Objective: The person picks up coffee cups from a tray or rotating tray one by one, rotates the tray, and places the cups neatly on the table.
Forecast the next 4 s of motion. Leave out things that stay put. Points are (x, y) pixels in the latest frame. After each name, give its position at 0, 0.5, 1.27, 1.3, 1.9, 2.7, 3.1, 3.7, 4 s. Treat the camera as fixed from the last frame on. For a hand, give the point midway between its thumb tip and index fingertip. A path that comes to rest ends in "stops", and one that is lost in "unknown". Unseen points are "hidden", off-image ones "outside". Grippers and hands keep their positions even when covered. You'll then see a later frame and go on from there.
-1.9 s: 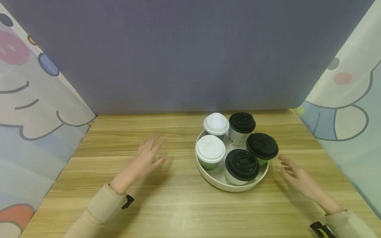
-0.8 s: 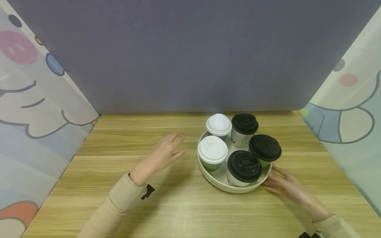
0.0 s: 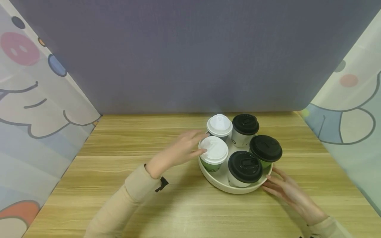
green coffee cup with white lid: (213, 155) (213, 155) (214, 155) (214, 155) (214, 155) (206, 142) (196, 137) (175, 131) (168, 129)
left hand: (207, 144) (219, 149) (225, 158) (225, 158) (225, 158) (216, 144) (204, 137) (180, 128) (171, 125)

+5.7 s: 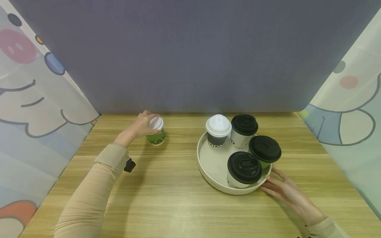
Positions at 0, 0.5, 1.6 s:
left hand: (156, 124) (157, 123) (171, 119)

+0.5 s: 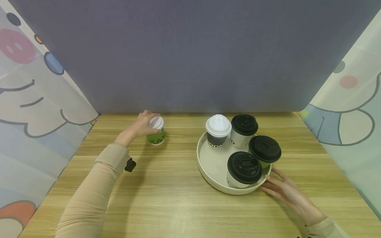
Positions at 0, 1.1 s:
left hand: (157, 123) (171, 119)

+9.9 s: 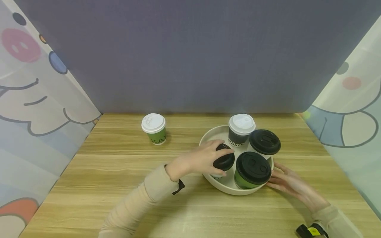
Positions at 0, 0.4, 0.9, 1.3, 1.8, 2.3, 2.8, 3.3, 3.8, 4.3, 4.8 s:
white coffee cup with black lid: (219, 161) (219, 161) (218, 158) (214, 144) (200, 127) (188, 123) (182, 126) (180, 128) stops
left hand: (231, 165) (230, 165) (228, 162) (223, 148) (207, 128) (195, 122) (189, 123) (186, 125) (186, 126) (186, 124) (186, 122)

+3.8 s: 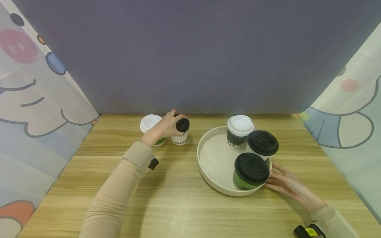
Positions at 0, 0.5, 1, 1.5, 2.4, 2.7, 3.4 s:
left hand: (185, 127) (184, 125) (184, 123) (192, 130) (224, 180) (225, 189) (222, 190)
right hand: (276, 170) (276, 170) (276, 171) (276, 170) (276, 161) (274, 159) (276, 162)

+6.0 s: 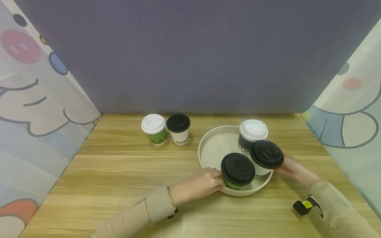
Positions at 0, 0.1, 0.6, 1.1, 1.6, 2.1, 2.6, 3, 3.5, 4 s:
green coffee cup with black lid: (237, 172) (237, 172) (237, 172) (237, 172) (237, 172) (237, 172) (237, 172) (237, 172) (237, 172) (220, 167)
left hand: (225, 191) (225, 191) (218, 186) (210, 180) (205, 175) (204, 173) (202, 159) (208, 151) (222, 153) (232, 162)

